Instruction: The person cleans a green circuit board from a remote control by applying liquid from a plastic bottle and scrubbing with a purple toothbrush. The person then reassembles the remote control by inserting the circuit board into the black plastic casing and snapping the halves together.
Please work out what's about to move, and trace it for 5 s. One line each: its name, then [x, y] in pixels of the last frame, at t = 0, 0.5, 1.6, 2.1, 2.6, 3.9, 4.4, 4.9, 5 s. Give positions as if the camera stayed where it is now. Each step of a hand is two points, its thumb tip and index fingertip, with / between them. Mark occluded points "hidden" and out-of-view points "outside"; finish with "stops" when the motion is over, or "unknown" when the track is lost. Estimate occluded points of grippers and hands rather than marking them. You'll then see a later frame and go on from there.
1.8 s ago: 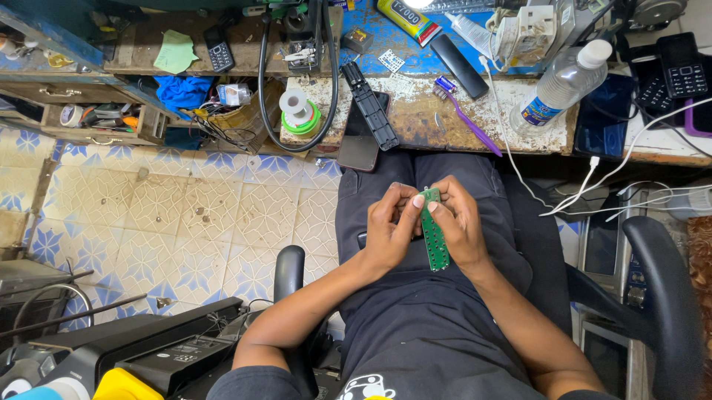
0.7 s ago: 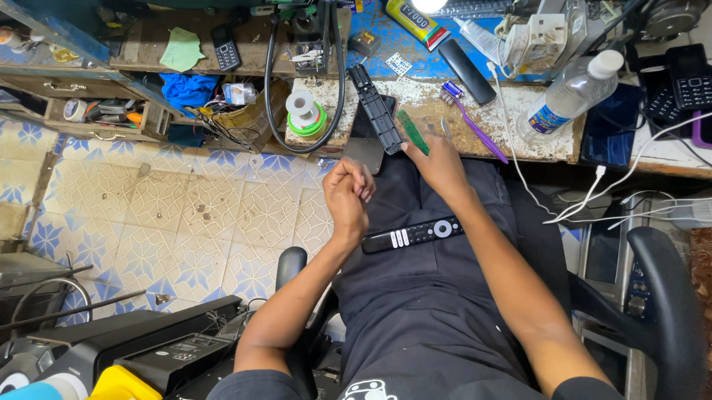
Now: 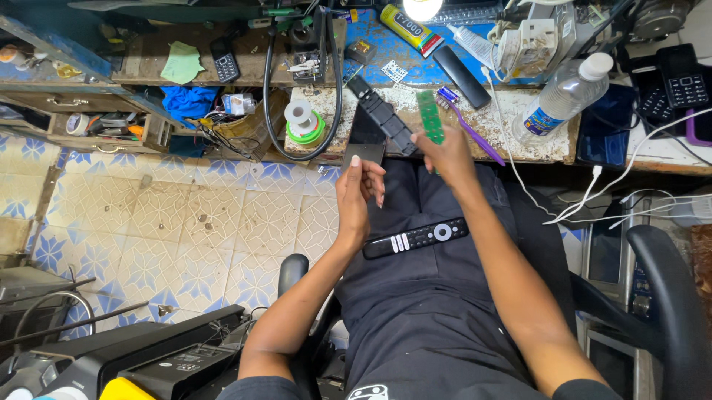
green circuit board: [431, 120] [477, 173] [415, 187] [432, 195] [432, 191] [405, 196] stops
black remote back casing: [383, 116] [414, 226] [380, 210] stops
left hand: [354, 159]/[383, 171] [402, 187]/[441, 220] [353, 172]/[393, 156] [344, 174]/[381, 157] [345, 178]/[382, 159] [356, 187]/[385, 165] [362, 186]/[389, 165] stops
right hand: [415, 139]/[421, 152] [469, 200]/[471, 202] [409, 202]/[412, 156] [433, 202]/[417, 166] [435, 204]/[423, 166] [397, 211]/[408, 171] stops

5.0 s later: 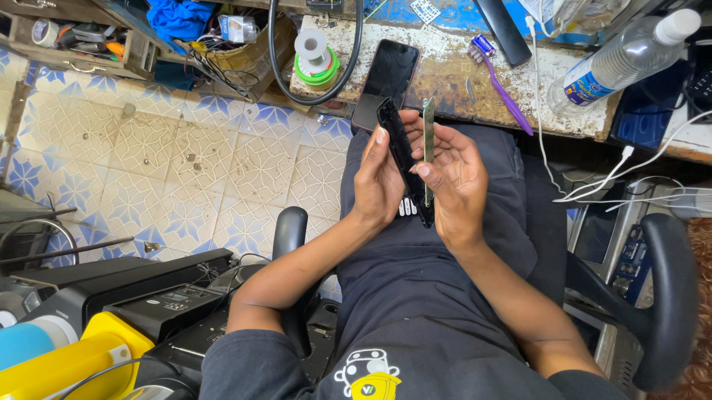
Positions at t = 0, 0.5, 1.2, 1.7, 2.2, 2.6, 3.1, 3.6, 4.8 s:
green circuit board: [428, 151] [423, 151] [416, 152] [411, 148] [393, 146] [387, 144] [387, 142] [388, 141] [387, 147]
left hand: [382, 131]/[412, 112] [382, 134]/[414, 115] [387, 134]/[409, 114] [390, 133]/[415, 114] [362, 117]/[402, 103] [355, 116]/[397, 98] [353, 116]/[395, 98] [354, 115]/[396, 96] [368, 123]/[399, 101]
right hand: [418, 165]/[438, 126] [413, 167]/[436, 130] [409, 170]/[428, 129] [403, 169]/[422, 128] [411, 174]/[408, 135] [423, 176]/[421, 147] [412, 185]/[411, 149] [411, 182]/[409, 146] [408, 185]/[397, 178]

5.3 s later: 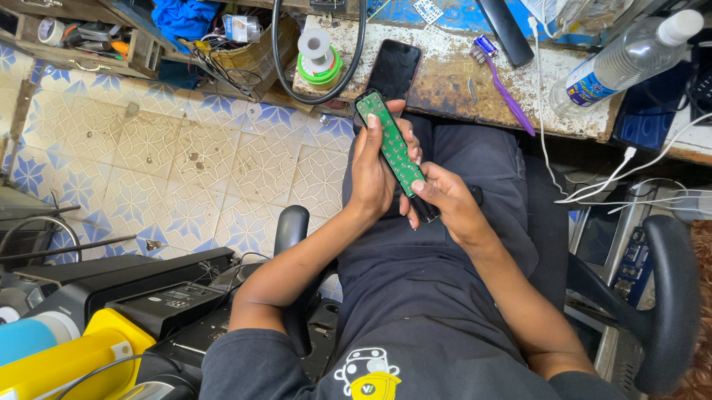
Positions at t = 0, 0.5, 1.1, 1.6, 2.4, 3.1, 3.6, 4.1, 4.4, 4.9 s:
green circuit board: [390, 143] [401, 142] [403, 143] [403, 141] [374, 128] [379, 129] [383, 131] [368, 123] stops
black remote back casing: [397, 157] [406, 155] [409, 156] [408, 154] [382, 140] [388, 142] [391, 144] [378, 135] stops
black remote front casing with buttons: [424, 206] [424, 206] [424, 206] [424, 206] [429, 198] [487, 184] [486, 191] [447, 187] [442, 172] [452, 194]
left hand: [373, 119]/[401, 101] [395, 124]/[412, 103] [404, 128]/[413, 101] [404, 129]/[421, 111] [371, 112]/[388, 102] [376, 110]/[393, 106] [347, 114]/[398, 101] [332, 111]/[373, 87] [333, 112]/[371, 88] [332, 113]/[368, 91]
right hand: [416, 181]/[403, 180] [424, 173]/[408, 172] [424, 174]/[407, 168] [420, 173]/[404, 167] [469, 199]/[471, 178] [521, 176]/[520, 171] [481, 163]/[490, 127] [431, 171]/[439, 139] [441, 161]/[434, 144] [431, 181]/[424, 172]

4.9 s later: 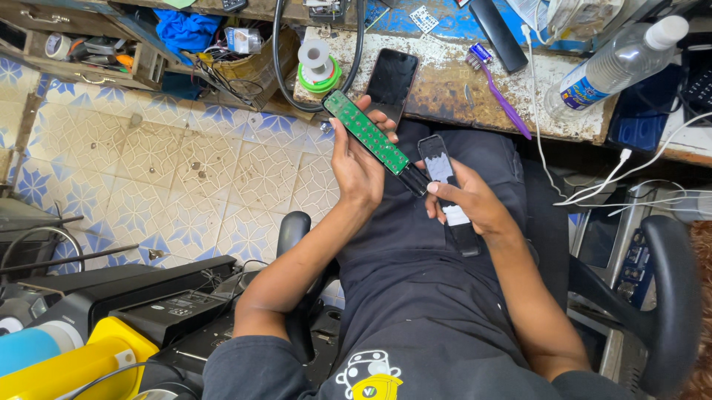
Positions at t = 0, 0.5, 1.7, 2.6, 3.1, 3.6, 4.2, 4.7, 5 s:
green circuit board: [366, 132] [366, 133] [401, 155] [407, 184] [409, 185] hidden hidden hidden hidden
black remote back casing: [376, 143] [376, 144] [404, 165] [407, 180] [409, 179] [419, 162] [406, 171] stops
black remote front casing with buttons: [447, 194] [445, 193] [426, 158] [438, 178] [445, 177] [463, 173] [440, 190] stops
left hand: [332, 121]/[367, 99] [332, 122]/[366, 99] [384, 147]/[393, 114] [396, 175]/[409, 131] [403, 176]/[410, 133] [417, 171]/[425, 121] [401, 170]/[417, 129] [408, 167]/[424, 130] [407, 172]/[424, 131]
right hand: [429, 186]/[423, 176] [423, 191]/[418, 166] [412, 167]/[417, 123] [423, 192]/[432, 153] [430, 191]/[437, 153] [448, 189]/[456, 146] [424, 207]/[439, 166] [427, 209]/[440, 170] [426, 210]/[440, 172]

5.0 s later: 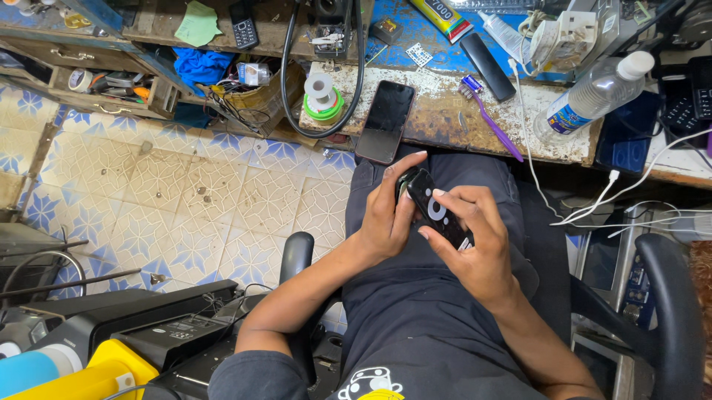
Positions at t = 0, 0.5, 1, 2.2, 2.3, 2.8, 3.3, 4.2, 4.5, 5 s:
green circuit board: hidden hidden [430, 215] [428, 224] [427, 224] [426, 223] [421, 226] [418, 223] [423, 225] [428, 228]
black remote back casing: [403, 193] [407, 204] [428, 213] [426, 222] [426, 223] [424, 222] [419, 226] [417, 223] [421, 225] [426, 227]
black remote front casing with buttons: [438, 211] [437, 212] [462, 207] [449, 223] [449, 224] [448, 224] [442, 227] [439, 225] [442, 226] [448, 230]
left hand: [405, 190]/[420, 154] [395, 191]/[420, 153] [429, 188]/[442, 156] [426, 192]/[432, 185] [427, 192]/[431, 185] [421, 194]/[431, 191] [417, 205]/[420, 195] [418, 196]/[426, 191] [409, 205]/[424, 194] [419, 214]/[430, 200]
right hand: [424, 226]/[436, 190] [423, 226]/[433, 190] [447, 222]/[457, 188] [439, 231]/[447, 210] [439, 232]/[446, 211] [436, 230]/[445, 211] [432, 233]/[440, 212] [426, 232]/[437, 211] [429, 233]/[441, 211] [432, 238]/[447, 217]

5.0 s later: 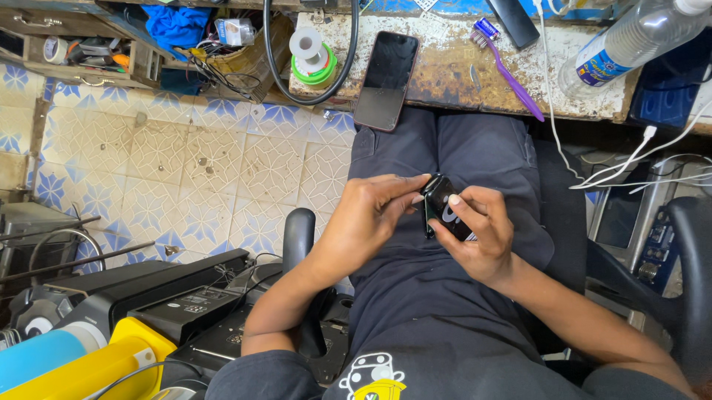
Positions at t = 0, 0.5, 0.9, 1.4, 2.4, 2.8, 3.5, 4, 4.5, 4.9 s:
black remote back casing: [427, 208] [428, 208] [425, 209] [423, 210] [442, 201] stops
black remote front casing with buttons: [452, 211] [455, 211] [450, 215] [446, 213] [462, 200] [464, 202] [461, 201] [463, 195] [462, 194] [460, 188]
left hand: [418, 196]/[431, 179] [417, 191]/[431, 178] [420, 190]/[433, 181] [420, 186]/[432, 183] [445, 188]/[457, 155] [440, 195]/[454, 160] [442, 195]/[454, 160] [446, 188]/[455, 153] [444, 184]/[455, 153] [442, 180]/[452, 145]
right hand: [435, 217]/[451, 195] [435, 216]/[454, 186] [433, 221]/[446, 190] [434, 214]/[444, 187] [447, 208]/[469, 175] [446, 212]/[467, 179] [445, 208]/[466, 175] [447, 204]/[467, 169] [445, 199]/[460, 165] [446, 192]/[458, 159]

